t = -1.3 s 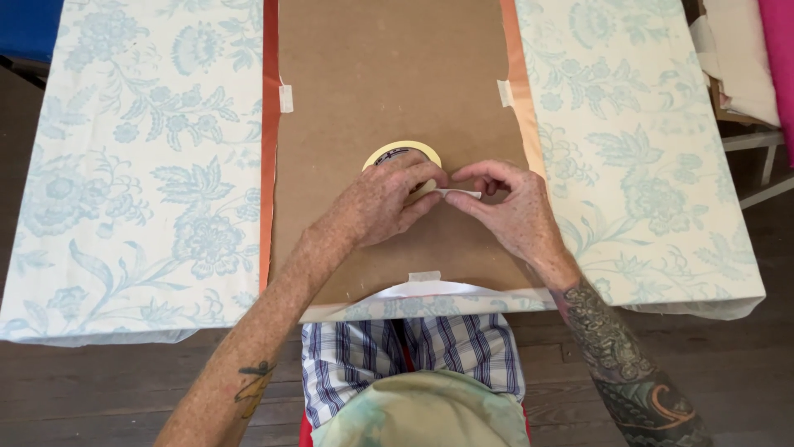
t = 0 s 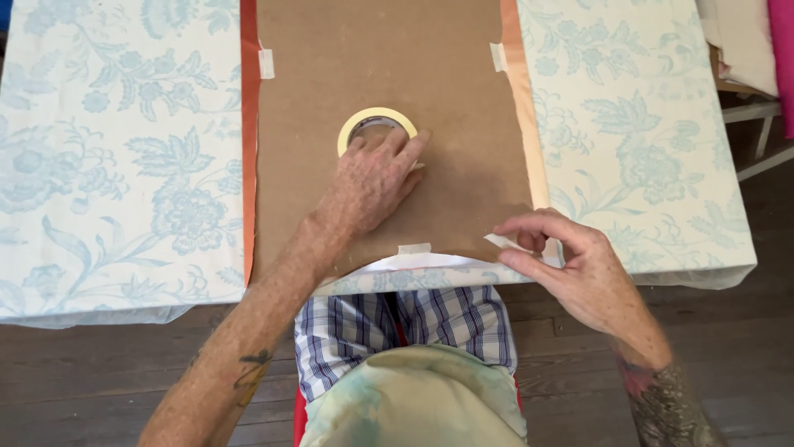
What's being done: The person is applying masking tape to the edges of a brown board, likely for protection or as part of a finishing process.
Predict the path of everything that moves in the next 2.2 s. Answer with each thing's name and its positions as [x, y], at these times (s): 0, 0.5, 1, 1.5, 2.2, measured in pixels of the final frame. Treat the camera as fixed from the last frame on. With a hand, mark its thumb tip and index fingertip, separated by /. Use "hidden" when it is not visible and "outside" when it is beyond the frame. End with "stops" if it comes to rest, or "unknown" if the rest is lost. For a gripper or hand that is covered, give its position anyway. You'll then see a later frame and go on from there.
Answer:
short strip of masking tape: [506, 243] [601, 217] [606, 210] [629, 203] [631, 191]
orange fabric with white underside: [537, 180] [537, 180] [537, 180] [555, 225] [552, 229]
left hand: [418, 177]/[427, 144] [484, 280]/[488, 251] [506, 261]/[499, 262] [508, 261]/[502, 265] [526, 315]/[538, 271]
right hand: [504, 259]/[500, 230] [583, 259]/[621, 205] [556, 266]/[623, 201] [581, 252]/[663, 193] [585, 240]/[653, 181]

